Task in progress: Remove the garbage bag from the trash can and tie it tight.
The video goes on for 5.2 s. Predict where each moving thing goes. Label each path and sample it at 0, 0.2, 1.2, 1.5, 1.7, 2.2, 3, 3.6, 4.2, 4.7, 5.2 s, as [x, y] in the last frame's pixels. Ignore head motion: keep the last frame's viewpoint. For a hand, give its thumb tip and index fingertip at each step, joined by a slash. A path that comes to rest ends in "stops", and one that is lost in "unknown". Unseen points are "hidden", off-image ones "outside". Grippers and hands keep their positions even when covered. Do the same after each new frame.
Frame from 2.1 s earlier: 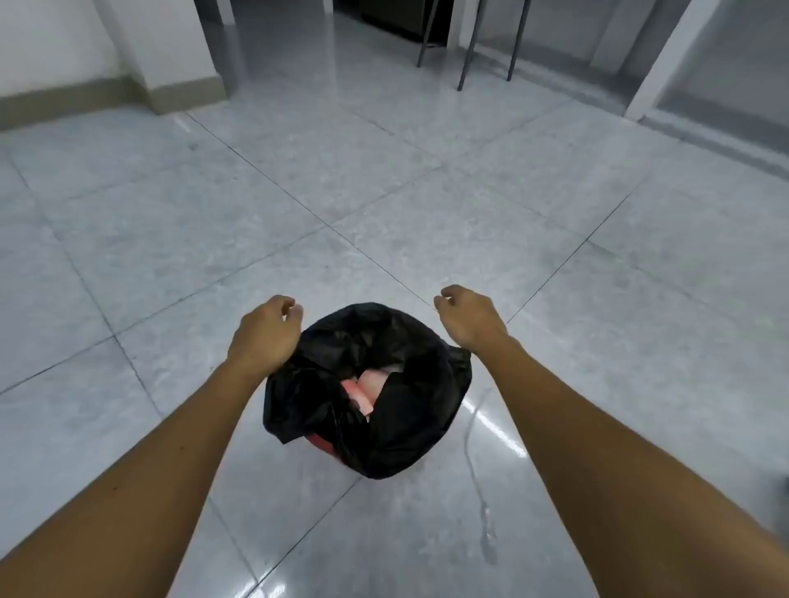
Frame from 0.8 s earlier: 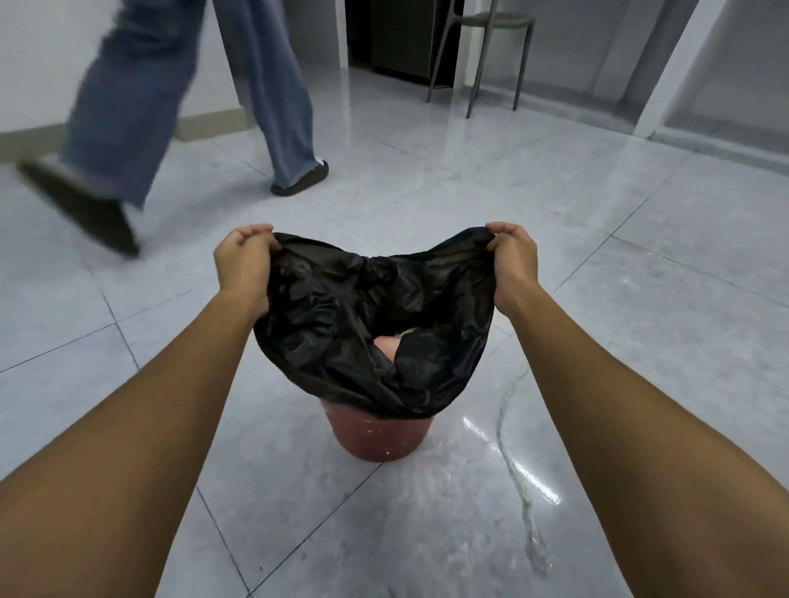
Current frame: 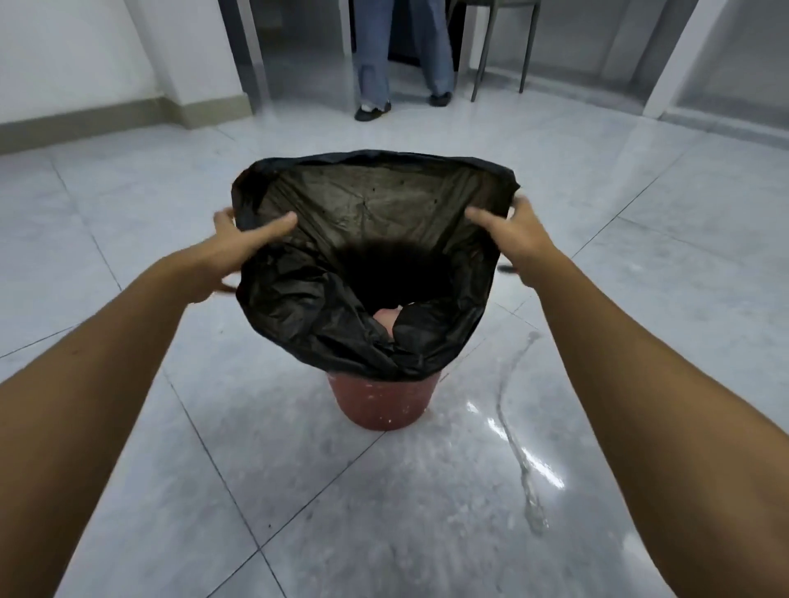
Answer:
black garbage bag: [374, 269] [373, 268] [372, 256] [401, 247] [412, 258] [401, 262] [404, 259] [415, 261] [391, 266] [384, 263] [381, 266]
clear plastic tie strip: [510, 438] [510, 438] [510, 438] [510, 438] [510, 438] [510, 438] [506, 421] [527, 329] [506, 318] [397, 323] [367, 322]
left hand: [299, 216]/[265, 218] [293, 333]/[294, 334] [306, 200]/[233, 180] [449, 257]/[389, 198] [423, 248]/[395, 213] [376, 257]/[372, 237] [391, 236]/[389, 246] [402, 249]/[391, 251] [380, 234]/[355, 245] [397, 245]/[384, 263] [391, 272]/[359, 272]
right hand: [467, 210]/[487, 211] [460, 283]/[466, 299] [456, 202]/[510, 141] [438, 173]/[453, 181] [448, 191]/[438, 203] [418, 191]/[400, 195] [503, 426]/[522, 420] [474, 237]/[455, 231] [429, 264]/[437, 279] [405, 270]/[407, 282] [415, 287]/[406, 290]

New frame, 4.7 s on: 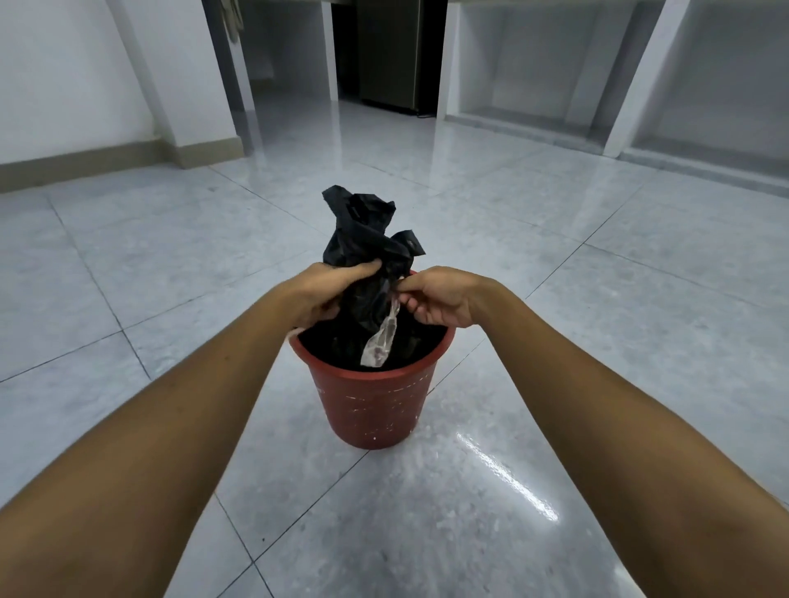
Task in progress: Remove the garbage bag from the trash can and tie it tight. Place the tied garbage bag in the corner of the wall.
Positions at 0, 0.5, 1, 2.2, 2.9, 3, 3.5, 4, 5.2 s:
black garbage bag: [372, 277] [373, 277] [373, 273] [377, 301] [372, 294] [372, 290] [381, 290] [368, 270] outside
clear plastic tie strip: [385, 330] [357, 329] [379, 323] [428, 298] [404, 274] [321, 324] [299, 342] [270, 150] hidden
left hand: [383, 264]/[372, 282] [379, 288]/[351, 287] [379, 286]/[380, 291] [343, 315]/[334, 311] [359, 221]/[370, 269] [359, 242]/[360, 261] [335, 286]/[332, 307] [315, 155]/[314, 145] outside
right hand: [391, 287]/[392, 296] [400, 300]/[391, 302] [390, 286]/[387, 290] [475, 280]/[457, 290] [384, 204]/[406, 240] [371, 228]/[393, 254] [430, 266]/[432, 276] [423, 162]/[411, 169] outside

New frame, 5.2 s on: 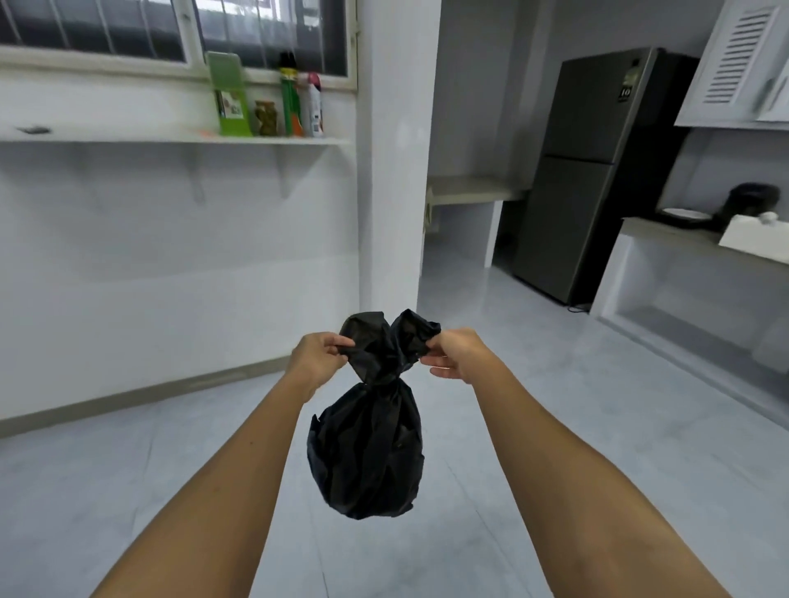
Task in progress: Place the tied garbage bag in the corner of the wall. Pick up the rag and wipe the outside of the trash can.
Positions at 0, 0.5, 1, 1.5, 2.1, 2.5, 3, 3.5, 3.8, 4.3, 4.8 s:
black garbage bag: [370, 425] [351, 321] [347, 325] [350, 332] [352, 341] [350, 341] [343, 343] stops
clear plastic tie strip: hidden [354, 289] [327, 314] [345, 329] [360, 341] [351, 335] [327, 337] stops
left hand: [342, 360]/[352, 348] [325, 273]/[325, 266] [335, 290]/[337, 284] [336, 298]/[339, 297] [334, 317]/[338, 318] [332, 320]/[336, 319] [334, 308]/[340, 303] [381, 293]/[397, 290] [436, 336]/[458, 341] [553, 501]/[604, 534] outside
right hand: [430, 347]/[425, 345] [373, 261]/[372, 258] [367, 292]/[365, 290] [358, 306]/[357, 305] [359, 324]/[358, 323] [353, 326]/[355, 326] [357, 315]/[366, 312] [394, 321]/[415, 323] [434, 370]/[448, 385] [523, 597]/outside unknown

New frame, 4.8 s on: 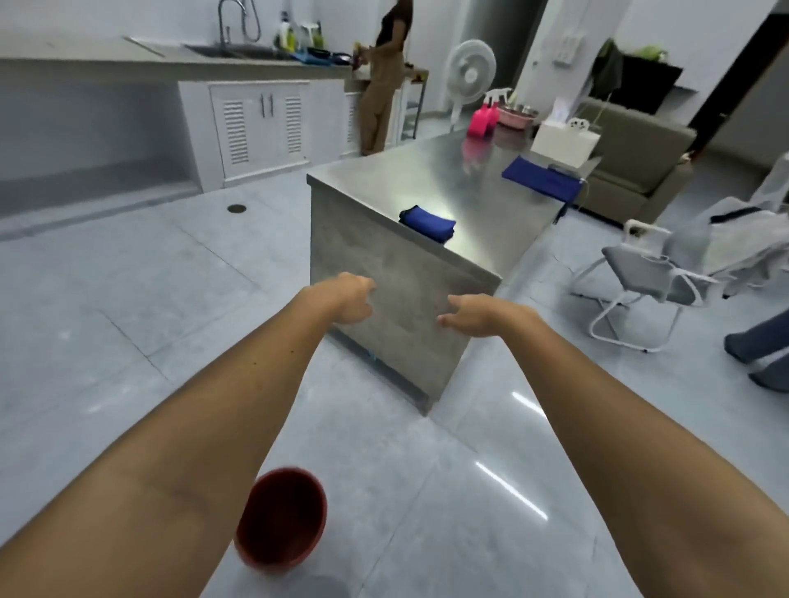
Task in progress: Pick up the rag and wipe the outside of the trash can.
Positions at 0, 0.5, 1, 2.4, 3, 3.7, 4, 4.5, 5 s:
folded blue rag: [427, 223] [427, 223] [432, 223] [365, 391] [277, 421] [284, 482] [268, 500] stops
left hand: [364, 305]/[369, 286] [414, 217]/[413, 210] [427, 210]/[414, 205] [375, 401]/[378, 411] [330, 499]/[318, 498] [292, 498]/[290, 510] [283, 505]/[286, 515] [279, 500]/[286, 510] [277, 502]/[285, 508]
right hand: [437, 316]/[448, 298] [466, 236]/[468, 228] [445, 221]/[452, 219] [362, 374]/[356, 391] [286, 418]/[279, 420] [287, 486]/[265, 481] [274, 498]/[252, 493] [266, 494]/[248, 503] [270, 498]/[251, 505]

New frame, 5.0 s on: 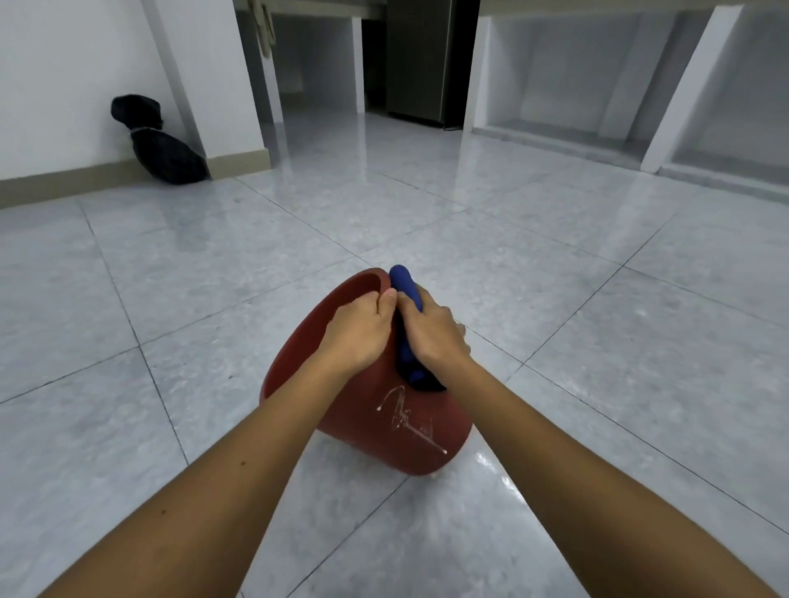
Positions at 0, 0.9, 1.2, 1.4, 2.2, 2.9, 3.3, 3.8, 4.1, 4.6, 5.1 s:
red plastic trash can: [370, 382] [396, 390] [388, 384] [383, 382] [384, 373] [385, 385] [378, 372] [391, 383] [389, 382] [373, 377] [363, 385]
folded blue rag: [411, 333] [463, 393] [422, 337] [456, 382] [445, 358] [413, 331] [459, 372] [485, 413] [417, 340] [428, 373] [469, 411]
left hand: [394, 284]/[387, 322] [374, 320]/[364, 354] [404, 291]/[395, 333] [391, 295]/[378, 333] [355, 361]/[349, 373] [381, 297]/[369, 327] [313, 366]/[310, 364] [355, 329]/[348, 292] [371, 331]/[359, 338] [333, 341]/[329, 308] [315, 373]/[295, 364]
right hand: [407, 290]/[405, 283] [456, 343]/[447, 377] [415, 298]/[419, 282] [450, 341]/[446, 347] [439, 318]/[433, 344] [407, 302]/[399, 308] [455, 336]/[450, 351] [484, 373]/[479, 394] [412, 307]/[407, 312] [426, 340]/[423, 345] [458, 374]/[457, 397]

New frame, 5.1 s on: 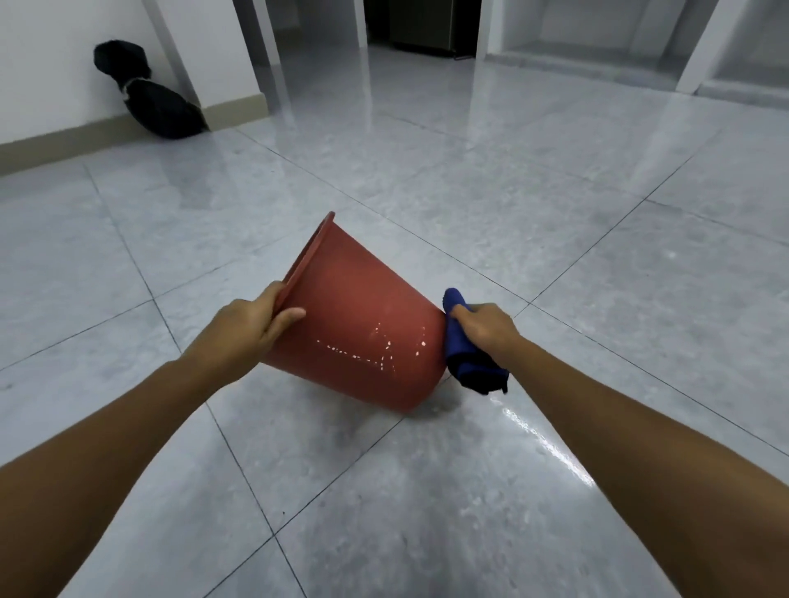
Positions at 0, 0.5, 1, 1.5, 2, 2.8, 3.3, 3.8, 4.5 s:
red plastic trash can: [355, 321] [357, 313] [376, 313] [376, 328] [392, 333] [394, 326] [358, 323] [372, 321] [356, 321]
folded blue rag: [466, 345] [449, 331] [437, 296] [424, 265] [447, 272] [469, 326] [471, 354] [448, 326] [452, 355]
left hand: [303, 306]/[286, 301] [314, 285]/[310, 280] [346, 269]/[348, 263] [358, 263]/[344, 299] [409, 257]/[415, 231] [380, 265]/[367, 283] [289, 295]/[287, 302] [341, 269]/[322, 221] [310, 254]/[295, 276]
right hand: [454, 309]/[454, 332] [442, 287]/[442, 312] [429, 255]/[430, 286] [411, 221]/[408, 244] [443, 232]/[434, 252] [455, 279]/[459, 304] [459, 310]/[465, 337] [442, 278]/[442, 309] [459, 317]/[457, 323]

